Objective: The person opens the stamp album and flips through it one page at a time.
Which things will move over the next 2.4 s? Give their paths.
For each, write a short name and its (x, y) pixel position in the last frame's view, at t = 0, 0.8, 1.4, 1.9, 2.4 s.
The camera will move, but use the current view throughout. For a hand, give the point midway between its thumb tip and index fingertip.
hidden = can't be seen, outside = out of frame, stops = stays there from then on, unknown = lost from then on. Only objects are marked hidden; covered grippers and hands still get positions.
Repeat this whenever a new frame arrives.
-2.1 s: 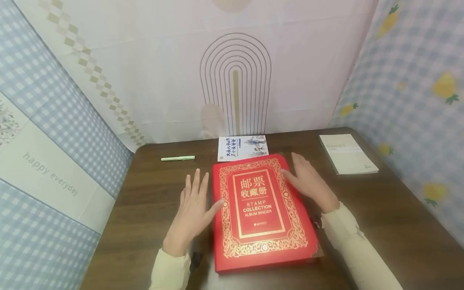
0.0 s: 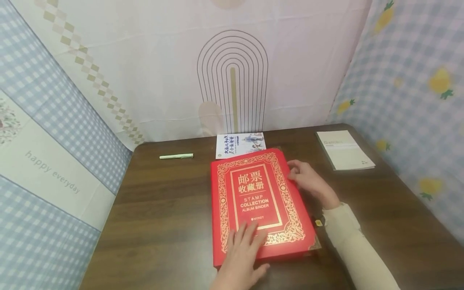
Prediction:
red stamp album binder: (258, 205) (256, 203) (255, 200) (251, 200) (249, 200)
left hand: (272, 248) (269, 245) (262, 242) (253, 239) (242, 236)
right hand: (288, 168) (285, 160) (276, 152) (264, 146) (248, 142)

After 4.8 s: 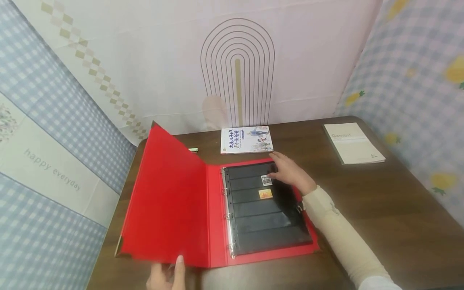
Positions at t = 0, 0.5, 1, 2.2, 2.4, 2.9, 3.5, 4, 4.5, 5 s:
left hand: (178, 251) (165, 252) (123, 263) (145, 251) (148, 246) (171, 234) (197, 224) (199, 227) stops
right hand: (270, 164) (274, 171) (275, 173) stops

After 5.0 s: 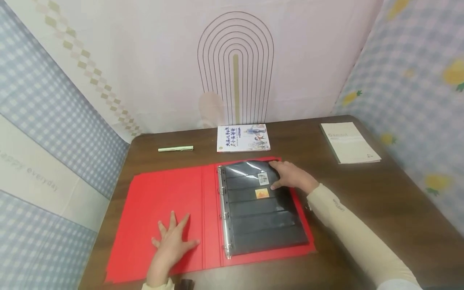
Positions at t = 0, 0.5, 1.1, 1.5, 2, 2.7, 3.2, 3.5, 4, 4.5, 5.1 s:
right hand: (271, 175) (271, 174) (276, 169) (278, 166) (287, 165) (288, 179) (285, 186) (282, 185) (271, 181) (258, 179) (251, 172)

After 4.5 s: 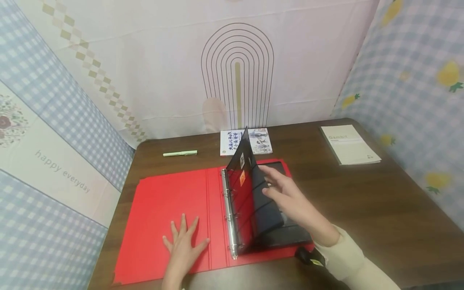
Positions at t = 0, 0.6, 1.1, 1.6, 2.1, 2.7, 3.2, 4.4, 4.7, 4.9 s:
right hand: (262, 178) (255, 171) (248, 174) (226, 175) (218, 178) (204, 182) (201, 178) (249, 160) (256, 158) (258, 158)

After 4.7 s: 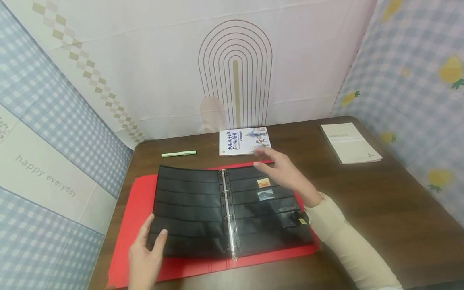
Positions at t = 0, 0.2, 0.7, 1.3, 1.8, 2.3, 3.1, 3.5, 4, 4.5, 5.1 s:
left hand: (161, 220) (161, 223) (165, 229) (171, 239) (176, 244) (188, 240) (193, 242) stops
right hand: (255, 159) (258, 159) (264, 162) (271, 170) (274, 174) (275, 175) (275, 177) (276, 174) (284, 170) (291, 177) (292, 178)

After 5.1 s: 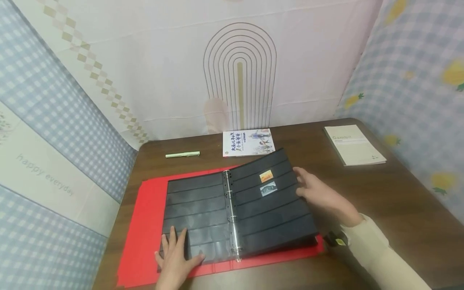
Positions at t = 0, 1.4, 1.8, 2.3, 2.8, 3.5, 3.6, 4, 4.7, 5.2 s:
right hand: (296, 179) (270, 161) (259, 159) (245, 159) (237, 161) (216, 168) (213, 169) (205, 171) (228, 168) (250, 161)

